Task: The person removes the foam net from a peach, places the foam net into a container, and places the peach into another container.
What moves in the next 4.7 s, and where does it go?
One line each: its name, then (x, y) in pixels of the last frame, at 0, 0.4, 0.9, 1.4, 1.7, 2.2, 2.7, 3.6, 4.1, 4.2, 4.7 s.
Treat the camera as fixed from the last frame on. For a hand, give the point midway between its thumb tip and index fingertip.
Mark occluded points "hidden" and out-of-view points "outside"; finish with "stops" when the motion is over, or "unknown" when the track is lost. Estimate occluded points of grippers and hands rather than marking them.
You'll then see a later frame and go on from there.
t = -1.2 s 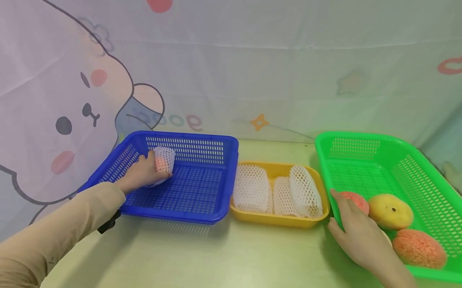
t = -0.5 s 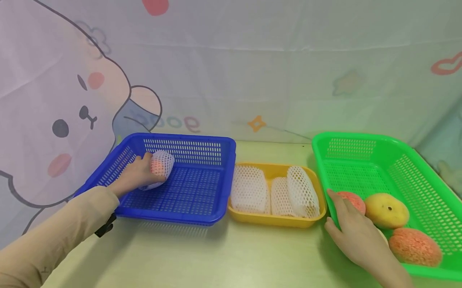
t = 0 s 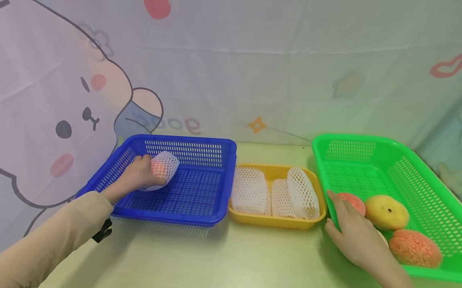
red and yellow peach: (157, 170) (162, 171) (167, 172) (172, 174) (175, 174) (180, 176) (188, 180) (224, 183) (238, 189) (242, 190) (254, 206)
white foam net: (164, 168) (168, 168) (173, 170) (179, 171) (182, 171) (188, 172) (197, 175) (232, 180) (247, 186) (250, 188) (265, 204)
left hand: (161, 168) (165, 169) (171, 170) (176, 173) (178, 172) (184, 173) (194, 176) (225, 178) (239, 184) (242, 187) (253, 202)
right hand: (319, 201) (319, 201) (319, 202) (319, 202) (319, 202) (319, 202) (319, 202) (316, 204) (306, 202) (303, 200) (288, 200)

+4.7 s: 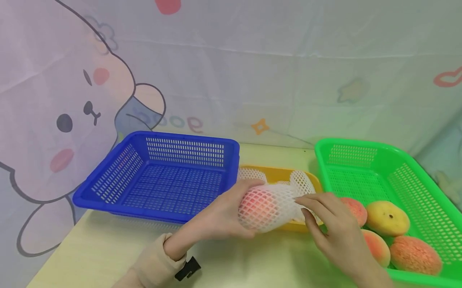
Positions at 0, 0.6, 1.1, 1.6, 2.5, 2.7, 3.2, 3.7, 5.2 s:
red and yellow peach: (257, 208) (263, 216) (269, 222) (272, 223) (280, 223) (281, 224) (290, 227) (294, 224) (332, 204)
white foam net: (269, 206) (273, 216) (276, 223) (277, 226) (281, 227) (282, 227) (284, 228) (287, 225) (281, 203)
left hand: (256, 204) (262, 211) (266, 216) (271, 219) (269, 219) (269, 220) (267, 224) (262, 219) (254, 203)
right hand: (294, 203) (289, 214) (282, 220) (279, 225) (280, 231) (283, 232) (285, 234) (288, 224) (323, 203)

